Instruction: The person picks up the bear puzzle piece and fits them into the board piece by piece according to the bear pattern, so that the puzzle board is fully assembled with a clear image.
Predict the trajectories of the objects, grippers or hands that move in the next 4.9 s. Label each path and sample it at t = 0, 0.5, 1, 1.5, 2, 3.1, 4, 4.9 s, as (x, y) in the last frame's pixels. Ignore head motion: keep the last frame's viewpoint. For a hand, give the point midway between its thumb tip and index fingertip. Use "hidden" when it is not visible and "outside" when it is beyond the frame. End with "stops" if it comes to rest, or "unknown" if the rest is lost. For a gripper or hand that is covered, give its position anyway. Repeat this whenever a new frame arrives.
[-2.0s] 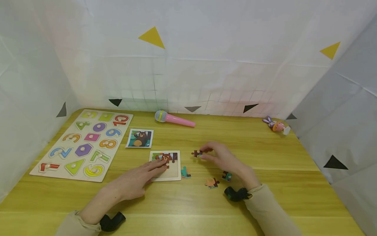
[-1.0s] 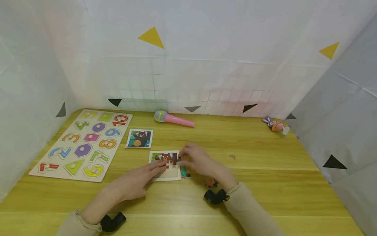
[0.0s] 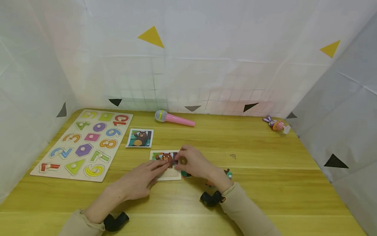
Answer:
right hand: (179, 166) (179, 165) (180, 166) (188, 165) (197, 167) (191, 174) stops

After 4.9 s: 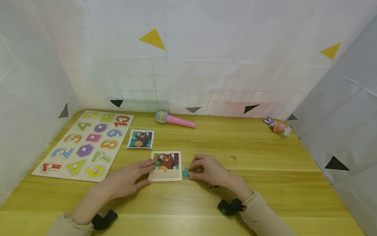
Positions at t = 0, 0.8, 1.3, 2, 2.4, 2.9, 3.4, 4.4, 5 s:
teal puzzle piece: (186, 173) (186, 173) (183, 169) (167, 170) (161, 170) (156, 171) (156, 172) (162, 173) (162, 173)
right hand: (192, 176) (192, 175) (189, 171) (173, 172) (167, 173) (163, 174) (163, 174) (171, 173) (172, 174)

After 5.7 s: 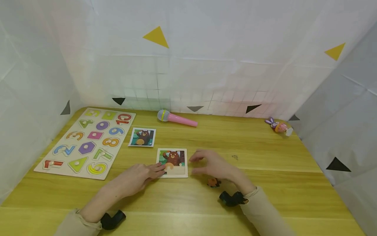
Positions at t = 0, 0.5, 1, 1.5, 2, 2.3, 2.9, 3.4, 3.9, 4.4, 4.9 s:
bear puzzle board: (172, 163) (173, 162) (174, 161) (177, 159) stops
orange puzzle piece: (213, 182) (213, 182) (213, 182) (213, 181) (213, 175) (213, 173) (214, 173) (212, 174) (199, 171) (184, 166) (179, 164)
left hand: (164, 175) (164, 175) (167, 174) (171, 172) stops
right hand: (194, 168) (216, 172) (218, 179) (217, 181) (218, 177) (218, 175) (219, 175) (218, 176) (205, 173) (191, 168) (185, 166)

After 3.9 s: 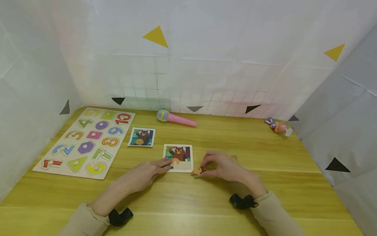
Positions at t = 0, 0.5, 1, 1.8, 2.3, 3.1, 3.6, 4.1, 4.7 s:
orange puzzle piece: (199, 171) (183, 166) (178, 164) (176, 163) (177, 164) (177, 163) (177, 163) (179, 164) (180, 166)
left hand: (172, 170) (171, 170) (172, 170) (173, 167) (175, 169) (175, 171) (176, 171) (179, 169) (180, 170)
right hand: (204, 173) (190, 168) (185, 166) (183, 167) (183, 167) (183, 167) (184, 166) (185, 166) (203, 162)

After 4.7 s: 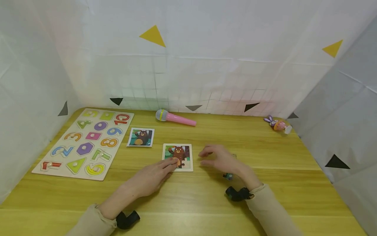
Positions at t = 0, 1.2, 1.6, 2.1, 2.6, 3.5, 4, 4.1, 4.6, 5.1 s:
teal and brown puzzle piece: (228, 176) (228, 176) (228, 174) (227, 172) (227, 171) (225, 171) (217, 166) (214, 166) (193, 164) (186, 164)
right hand: (203, 162) (234, 168) (231, 174) (230, 172) (231, 173) (230, 173) (223, 169) (219, 168) (198, 167) (191, 166)

